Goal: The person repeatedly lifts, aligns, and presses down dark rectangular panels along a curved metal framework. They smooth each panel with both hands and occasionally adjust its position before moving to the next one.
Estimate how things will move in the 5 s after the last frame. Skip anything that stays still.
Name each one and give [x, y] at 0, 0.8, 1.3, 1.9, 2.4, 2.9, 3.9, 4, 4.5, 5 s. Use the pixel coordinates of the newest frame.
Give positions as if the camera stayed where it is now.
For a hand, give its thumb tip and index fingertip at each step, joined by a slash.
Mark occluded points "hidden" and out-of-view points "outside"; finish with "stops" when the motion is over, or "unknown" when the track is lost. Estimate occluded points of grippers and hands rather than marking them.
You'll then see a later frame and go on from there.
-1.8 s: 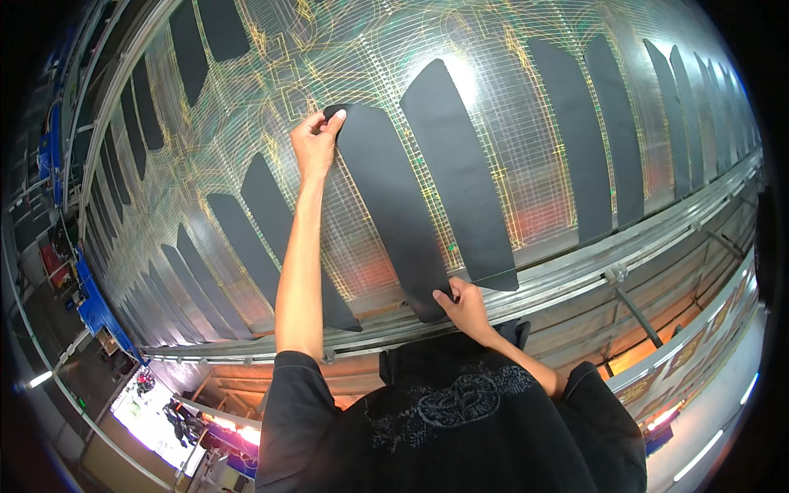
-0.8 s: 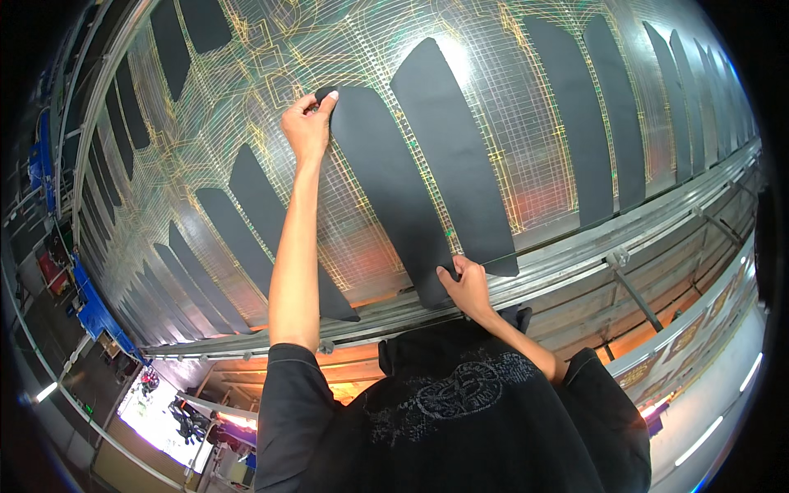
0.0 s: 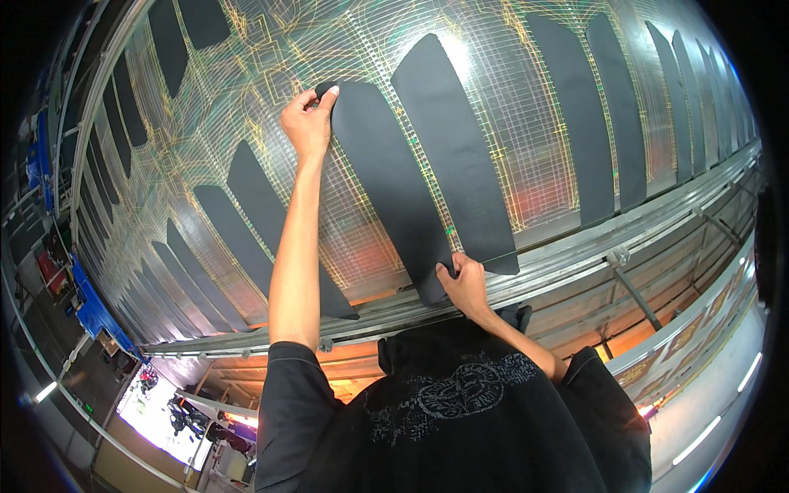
left hand: [336, 88]/[325, 102] [339, 87]/[327, 96] [382, 127]/[365, 95] [437, 245]/[431, 213] [438, 257]/[438, 230] [397, 192]/[394, 161] [372, 150]/[373, 118] unknown
right hand: [440, 265]/[459, 275] [441, 264]/[453, 274] [439, 261]/[455, 272] [447, 262]/[462, 264] [524, 235]/[532, 232] [440, 256]/[455, 249] [445, 260]/[459, 278] stops

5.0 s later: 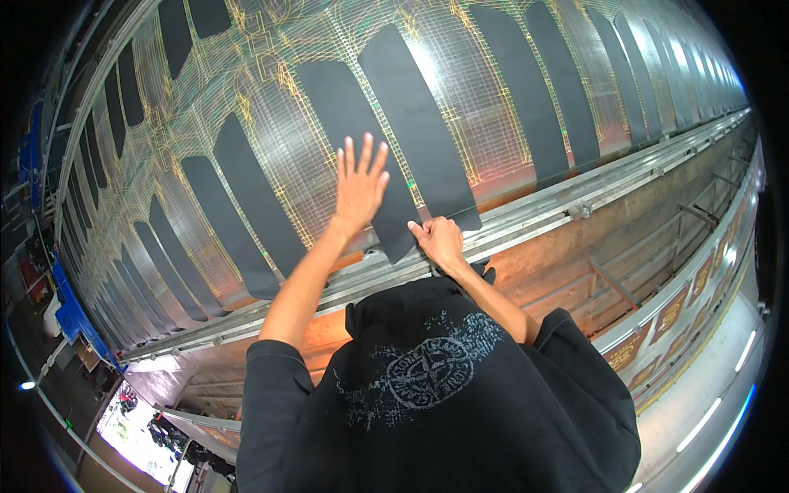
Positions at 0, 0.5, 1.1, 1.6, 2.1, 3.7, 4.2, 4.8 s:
long dark grey fabric panel: [356, 143] [357, 146] [357, 146] [358, 146] [359, 145] [173, 260] stops
left hand: [386, 175]/[385, 146] [416, 226]/[414, 196] [414, 231]/[415, 203] [412, 227]/[413, 201] [407, 231]/[400, 187] [418, 234]/[398, 191] [322, 287]/[319, 280] [261, 303]/[265, 294]
right hand: [412, 225]/[429, 241] [463, 202]/[472, 211] [489, 192]/[501, 192] [503, 212]/[518, 209] [496, 195]/[508, 194] [466, 211]/[455, 190] [370, 271]/[367, 253] [302, 286]/[313, 276]

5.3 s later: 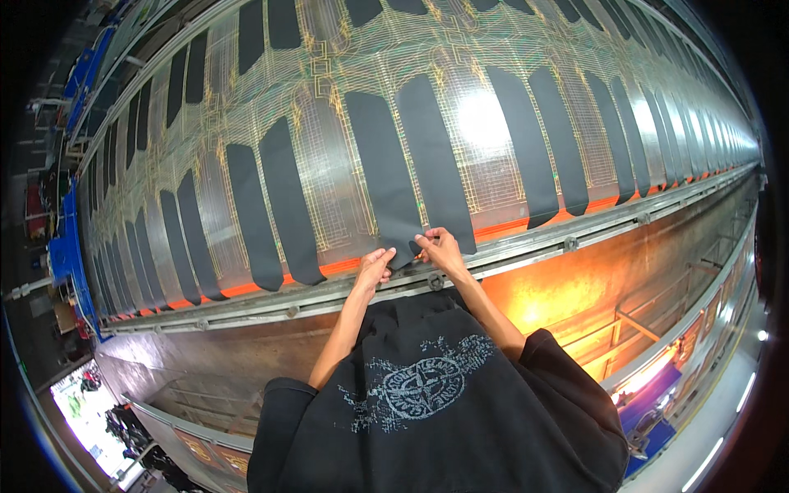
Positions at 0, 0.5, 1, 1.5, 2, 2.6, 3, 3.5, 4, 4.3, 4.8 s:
long dark grey fabric panel: [385, 171] [380, 176] [379, 183] [387, 185] [384, 191] [382, 192] [383, 192] [387, 197] [390, 207] [385, 194] [381, 196]
left hand: [393, 247]/[394, 255] [377, 235]/[375, 247] [364, 196]/[361, 187] [370, 140]/[364, 118] [351, 110]/[339, 91] [351, 107]/[346, 95] [356, 110]/[350, 101] [368, 122]/[369, 118] [351, 130]/[351, 125] [362, 97]/[355, 93] [362, 99]/[356, 98]
right hand: [417, 235]/[427, 235] [408, 219]/[404, 231] [408, 229]/[405, 241] [409, 234]/[408, 247] [415, 244]/[425, 237] [414, 232]/[426, 238] stops

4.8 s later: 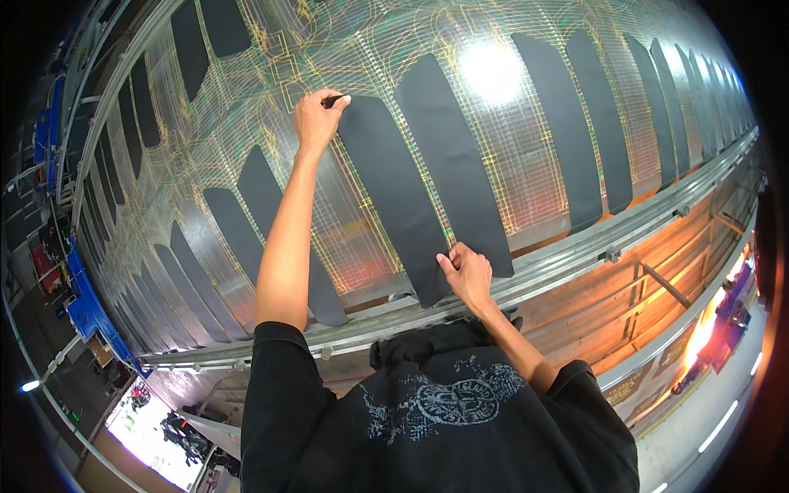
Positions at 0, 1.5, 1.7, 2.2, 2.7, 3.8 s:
long dark grey fabric panel: [393, 191] [393, 196] [393, 214] [398, 196] [398, 195] [393, 190]
left hand: [348, 99]/[340, 97] [370, 131]/[368, 102] [368, 131]/[366, 102] unknown
right hand: [441, 257]/[455, 263] [423, 265]/[439, 282] [425, 278]/[449, 292] [441, 263]/[453, 263] [443, 261]/[452, 264] [442, 264]/[462, 263]

